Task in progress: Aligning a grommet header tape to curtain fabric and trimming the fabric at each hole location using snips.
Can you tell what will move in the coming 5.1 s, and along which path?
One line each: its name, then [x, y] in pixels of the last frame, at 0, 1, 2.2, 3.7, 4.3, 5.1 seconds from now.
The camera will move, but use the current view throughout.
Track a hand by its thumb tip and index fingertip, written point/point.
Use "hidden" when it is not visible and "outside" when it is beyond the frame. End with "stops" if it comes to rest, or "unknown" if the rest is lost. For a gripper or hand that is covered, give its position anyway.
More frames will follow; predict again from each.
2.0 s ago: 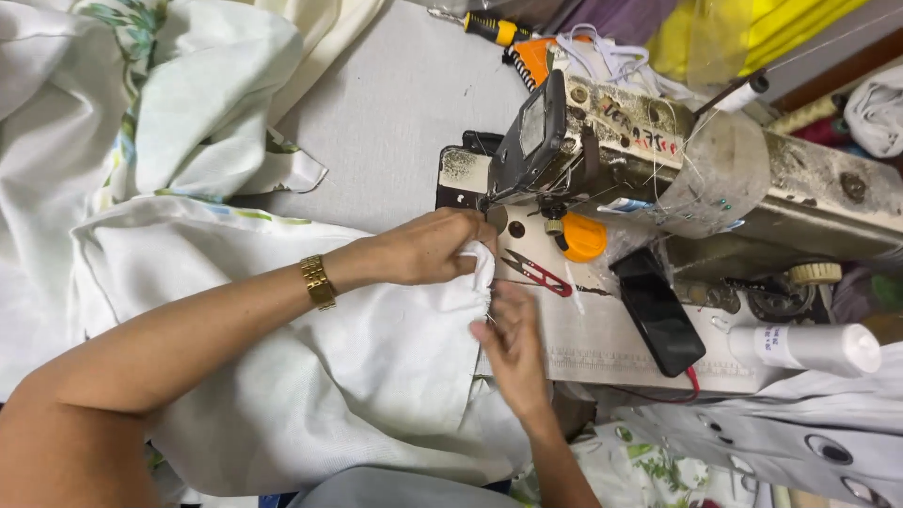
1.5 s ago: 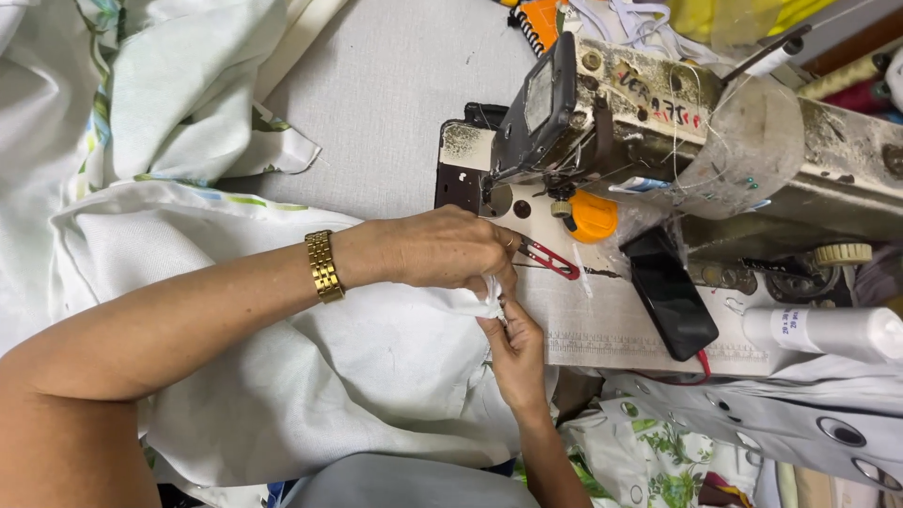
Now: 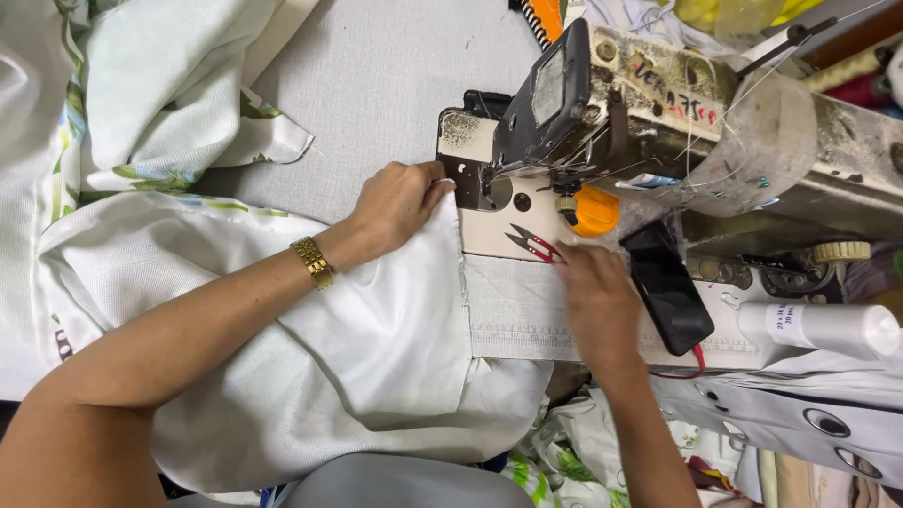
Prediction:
white leaf-print curtain fabric: [317, 346] [318, 340] [336, 346] [332, 331] [341, 326] [338, 326]
red thread snips: [539, 247] [560, 285] [602, 301] stops
left hand: [443, 188]/[440, 193] [456, 173]/[452, 184] [423, 235]/[431, 229] [476, 216]/[481, 208] [468, 204]/[473, 196] [473, 181]/[479, 170]
right hand: [559, 264]/[558, 250] [539, 278]/[549, 285] [500, 252]/[503, 249] [462, 319]/[471, 281] [460, 285]/[467, 224] [458, 287]/[466, 219]

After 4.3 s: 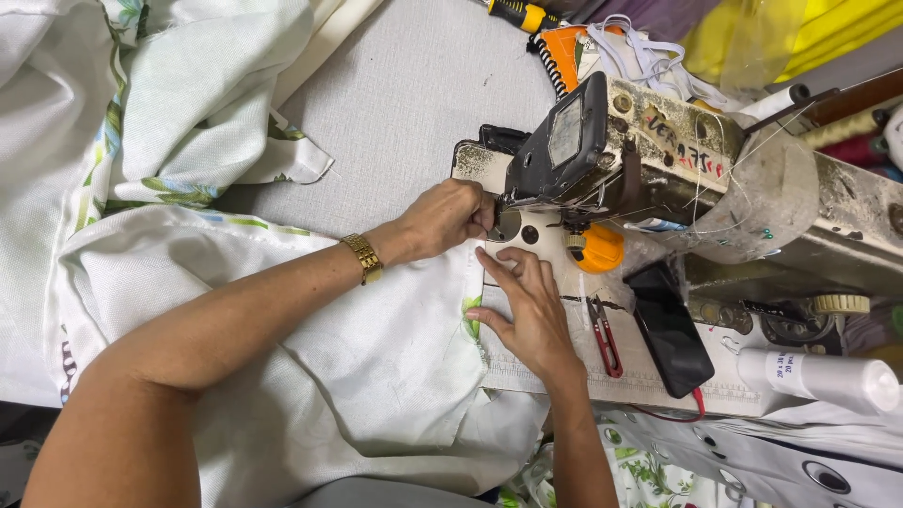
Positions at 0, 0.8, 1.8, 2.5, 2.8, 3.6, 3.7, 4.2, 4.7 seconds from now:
white leaf-print curtain fabric: [346, 346] [343, 346] [342, 364] [331, 376] [329, 370] [331, 361] [333, 361] [341, 354] [350, 336]
left hand: [478, 234]/[484, 226] [485, 212]/[491, 201] [459, 272]/[460, 260] [473, 234]/[478, 237] [473, 224]/[486, 226] [475, 230]/[488, 185] [474, 230]/[480, 206] [477, 269]/[482, 246] [483, 240]/[488, 217]
right hand: [467, 313]/[477, 253] [465, 314]/[477, 248] [465, 308]/[483, 244] [480, 335]/[495, 289] [463, 372]/[479, 338] [460, 344]/[483, 244] [459, 346]/[483, 245] [475, 339]/[500, 244] [488, 307]/[498, 244]

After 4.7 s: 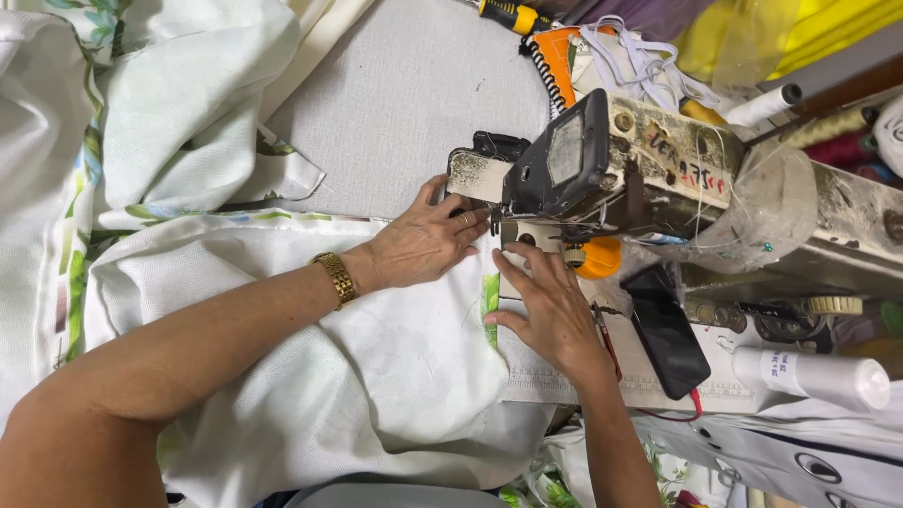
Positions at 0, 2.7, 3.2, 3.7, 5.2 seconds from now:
white leaf-print curtain fabric: [346, 353] hidden hidden hidden [279, 362]

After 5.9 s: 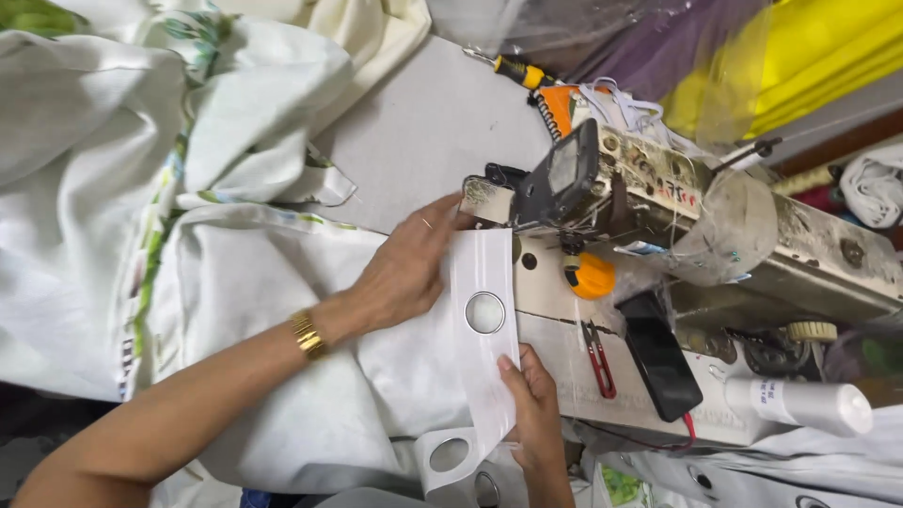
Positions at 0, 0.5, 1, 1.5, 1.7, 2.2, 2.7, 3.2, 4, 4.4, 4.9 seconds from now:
white leaf-print curtain fabric: [303, 289] [338, 361] [344, 360] [331, 304] [329, 301] [324, 293] [326, 293] [329, 288] [328, 283] [326, 279] [316, 285]
white grommet header tape: [485, 339] [477, 323] [472, 335] [488, 364] [477, 359] [477, 353] stops
left hand: [429, 270]/[476, 232] [467, 279]/[502, 269] [453, 294]/[489, 287] [491, 328]/[535, 316] [477, 318]/[505, 282] [476, 315]/[491, 277] [478, 314]/[496, 276] [480, 319]/[494, 275] [485, 314]/[497, 270] [484, 313]/[498, 268] [479, 301]/[499, 264]
right hand: [498, 359]/[489, 348] [527, 283]/[520, 268] [512, 283]/[508, 265] [507, 292]/[503, 278] [504, 293]/[500, 266] [500, 290]/[499, 256] [499, 290]/[502, 258] [499, 289]/[499, 258] [504, 293]/[499, 267] stops

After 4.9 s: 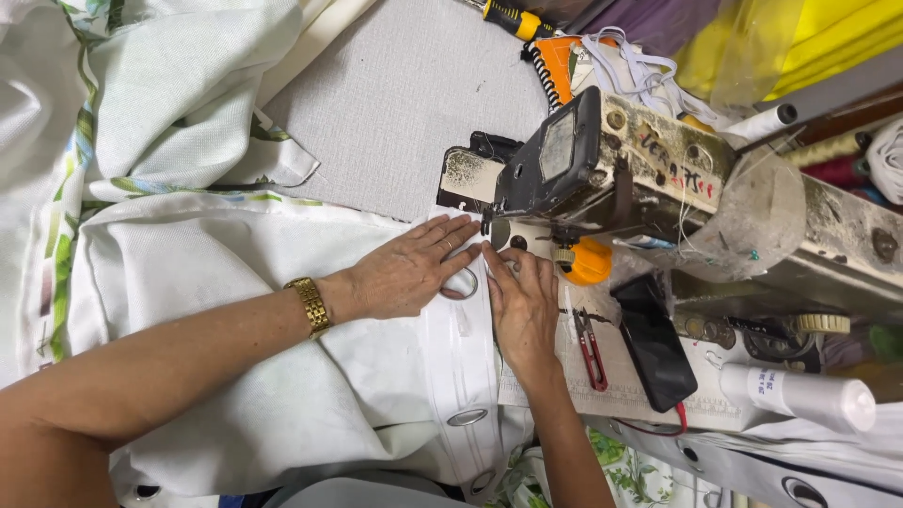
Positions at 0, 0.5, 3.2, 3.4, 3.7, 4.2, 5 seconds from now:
white leaf-print curtain fabric: [275, 275] [273, 315] [279, 285] [280, 283] [279, 268] [291, 254] [282, 278]
white grommet header tape: [459, 339] [447, 350] [462, 339] [463, 335] [462, 324] [466, 302] [454, 332]
left hand: [460, 290]/[484, 248] [463, 327]/[483, 270] [449, 322]/[483, 314] [445, 313]/[482, 305] [433, 303]/[488, 288] [435, 276]/[492, 266] [432, 342]/[497, 318]
right hand: [492, 276]/[485, 248] [490, 366]/[509, 318] unknown

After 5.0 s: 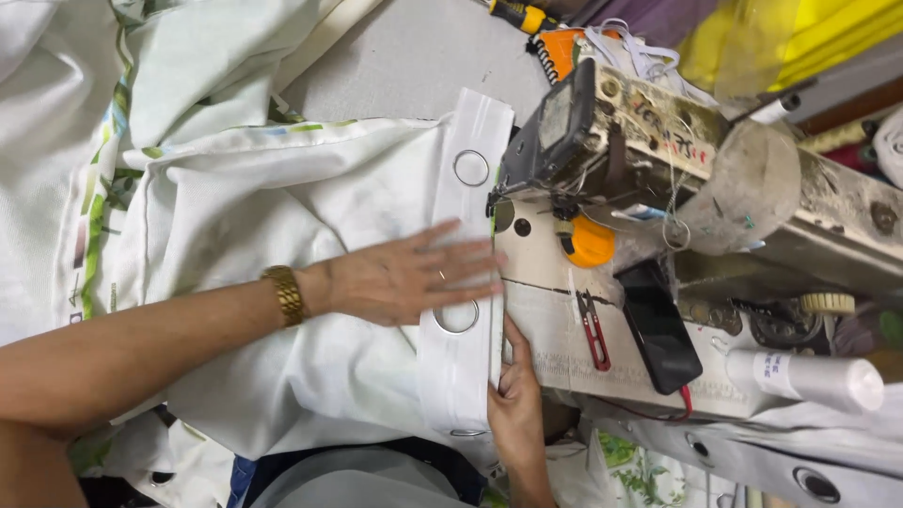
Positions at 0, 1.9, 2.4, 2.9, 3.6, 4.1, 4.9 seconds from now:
white leaf-print curtain fabric: [296, 247] [301, 268] [311, 257] [312, 240] [313, 223] [300, 240] [318, 259]
white grommet header tape: [460, 303] [462, 277] [461, 250] [462, 306] [463, 287] [458, 293] [468, 283]
left hand: [438, 310]/[500, 282] [450, 356]/[482, 343] [435, 330]/[479, 316] [432, 290]/[481, 286] [439, 258]/[486, 247] [414, 259]/[477, 215] [461, 330]/[510, 331]

